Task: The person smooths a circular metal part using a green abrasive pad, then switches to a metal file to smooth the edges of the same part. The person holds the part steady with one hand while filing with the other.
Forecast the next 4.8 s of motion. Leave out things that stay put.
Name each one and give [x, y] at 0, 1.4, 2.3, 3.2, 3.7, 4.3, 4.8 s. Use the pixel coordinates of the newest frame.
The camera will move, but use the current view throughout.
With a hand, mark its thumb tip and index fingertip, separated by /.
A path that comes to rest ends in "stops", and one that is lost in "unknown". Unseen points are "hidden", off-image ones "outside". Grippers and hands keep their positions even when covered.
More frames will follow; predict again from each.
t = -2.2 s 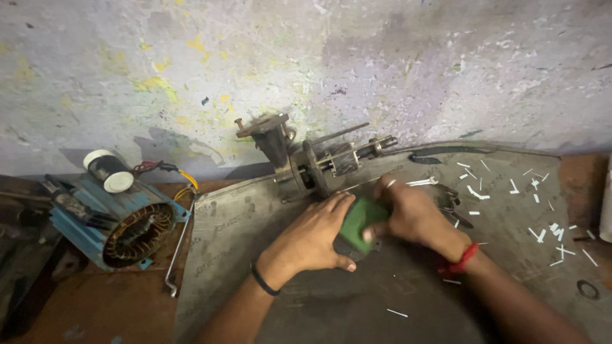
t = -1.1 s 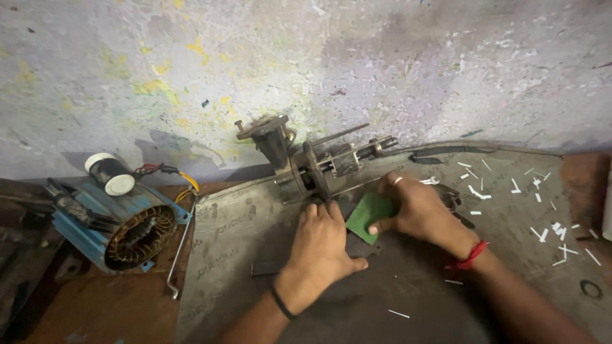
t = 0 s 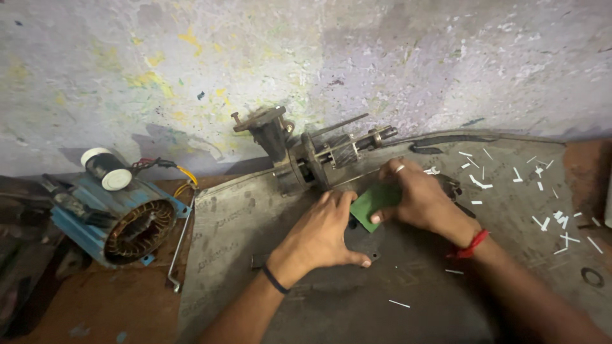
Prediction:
green abrasive pad: [374, 204] [376, 207] [379, 199] [371, 204] [359, 217] [437, 164] [486, 187]
left hand: [366, 266]/[351, 195] [359, 265]/[355, 202] [359, 266]/[354, 203] [360, 264]/[353, 201] [359, 266]/[350, 194] [362, 212]/[353, 200] [201, 141]/[194, 141]
right hand: [375, 224]/[383, 178] [373, 232]/[379, 182] [375, 225]/[382, 176] [371, 230]/[373, 175] [368, 235]/[362, 182] [446, 152]/[451, 137] [483, 176]/[497, 149]

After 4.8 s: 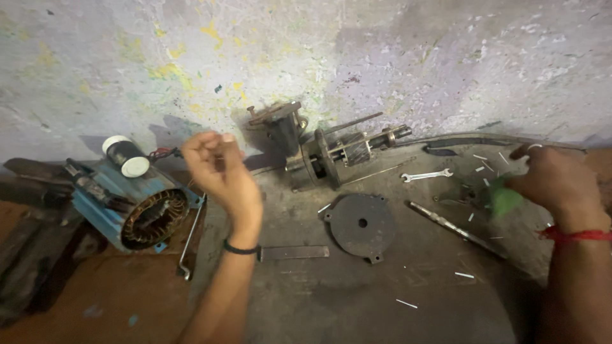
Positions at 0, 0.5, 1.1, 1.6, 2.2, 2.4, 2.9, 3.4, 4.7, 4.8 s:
flat metal file: [294, 252] [294, 252] [294, 252] [294, 252] [294, 252] [294, 252] [329, 254] [364, 244] [387, 200] [392, 196]
long ring spanner: [192, 234] [192, 234] [192, 234] [201, 203] [212, 165] [294, 208] [273, 267] stops
left hand: [224, 138]/[217, 139] [265, 166]/[256, 157] [244, 178]/[224, 164] [240, 178]/[237, 167] [218, 160]/[231, 146] [302, 209]/[320, 207] [315, 278]/[308, 256] [362, 250]/[371, 232] [367, 263]/[364, 195] [367, 262]/[364, 195]
right hand: [502, 185]/[518, 158] [413, 187]/[412, 173] [408, 214]/[407, 205] [438, 225]/[431, 209] [491, 151]/[481, 144] [465, 157]/[463, 152] [418, 191]/[415, 184] [394, 221]/[385, 201] [381, 214]/[389, 194] [380, 213]/[391, 195]

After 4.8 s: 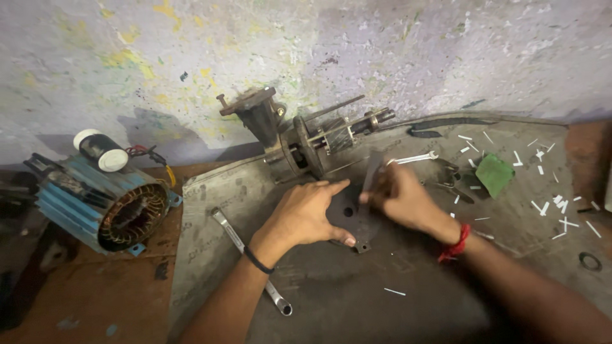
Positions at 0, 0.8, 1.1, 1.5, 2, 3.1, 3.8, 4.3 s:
flat metal file: [371, 179] [375, 173] [378, 166] [371, 174] [366, 180] [374, 159] [367, 164] [361, 176]
right hand: [360, 197]/[370, 178] [365, 195]/[378, 174] [364, 191]/[376, 175] [363, 195]/[368, 172] [359, 202]/[368, 182] [364, 184]/[375, 173] [360, 184]/[366, 174] [355, 194]/[357, 178]

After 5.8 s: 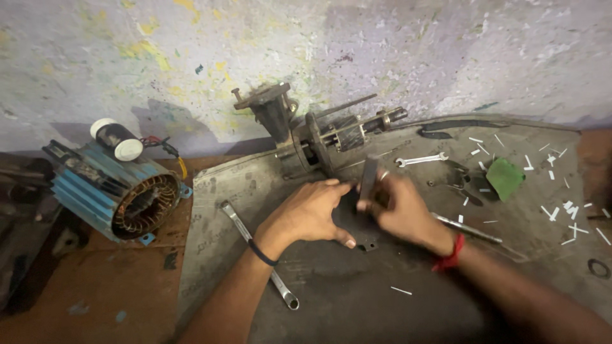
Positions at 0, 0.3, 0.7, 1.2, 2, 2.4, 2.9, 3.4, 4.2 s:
flat metal file: [367, 183] [368, 174] [362, 183] [368, 179] [380, 175] [373, 184] [383, 180] [397, 171] [393, 159]
left hand: [348, 247]/[344, 188] [348, 246]/[345, 190] [344, 248]/[342, 197] [344, 247]/[344, 191] [343, 249]/[348, 182] [339, 248]/[344, 186] [339, 248]/[345, 183] [337, 247]/[339, 178] [334, 246]/[339, 181]
right hand: [361, 205]/[361, 187] [360, 200]/[359, 182] [359, 206]/[358, 187] [360, 203]/[361, 185] [374, 199]/[374, 181] [367, 207]/[368, 190] [376, 206]/[383, 197] [376, 196]/[382, 184] [376, 175]/[385, 162]

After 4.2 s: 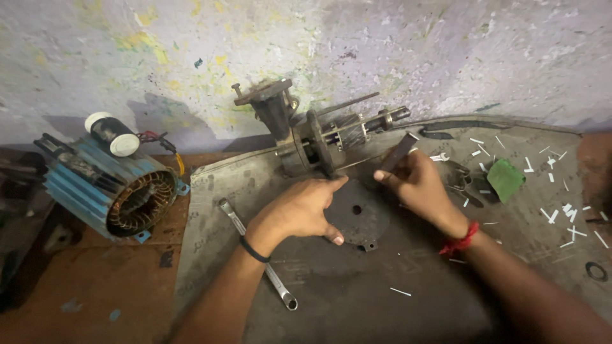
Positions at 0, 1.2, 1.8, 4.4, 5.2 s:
flat metal file: [397, 156] [367, 205] [363, 211] [390, 162] [376, 158]
left hand: [336, 243]/[342, 177] [338, 242]/[342, 178] [332, 240]/[342, 180] outside [334, 191]/[329, 186]
right hand: [380, 172]/[389, 159] [370, 227]/[364, 206] [363, 231]/[361, 217] [375, 175]/[382, 169] [364, 171]/[377, 168]

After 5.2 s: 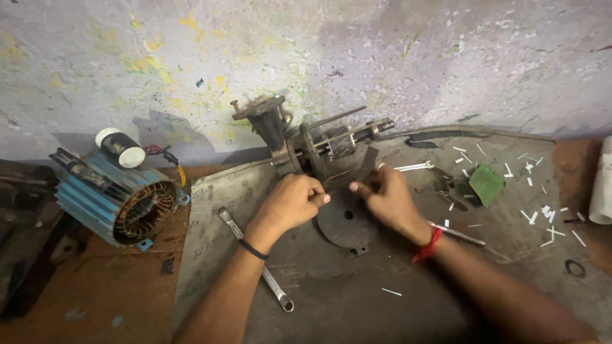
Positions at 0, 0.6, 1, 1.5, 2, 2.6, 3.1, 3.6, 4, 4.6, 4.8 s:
flat metal file: [365, 167] [366, 157] [353, 170] [351, 166] [343, 170] [348, 159] [347, 163] [343, 166] [336, 179] [338, 168] [332, 175]
left hand: [327, 199]/[322, 195] [327, 199]/[321, 196] [327, 198]/[322, 195] [327, 198]/[322, 194] [323, 197]/[320, 196] [322, 196]/[320, 196] [322, 196]/[320, 195] [321, 196]/[318, 197] stops
right hand: [355, 180]/[367, 177] [351, 178]/[364, 175] [347, 181]/[353, 170] [345, 181]/[352, 172] [339, 186]/[347, 177] [339, 185]/[344, 172] [337, 185]/[346, 176] [337, 190]/[340, 178] [332, 192]/[334, 184] [331, 189]/[341, 180] [328, 190]/[337, 179]

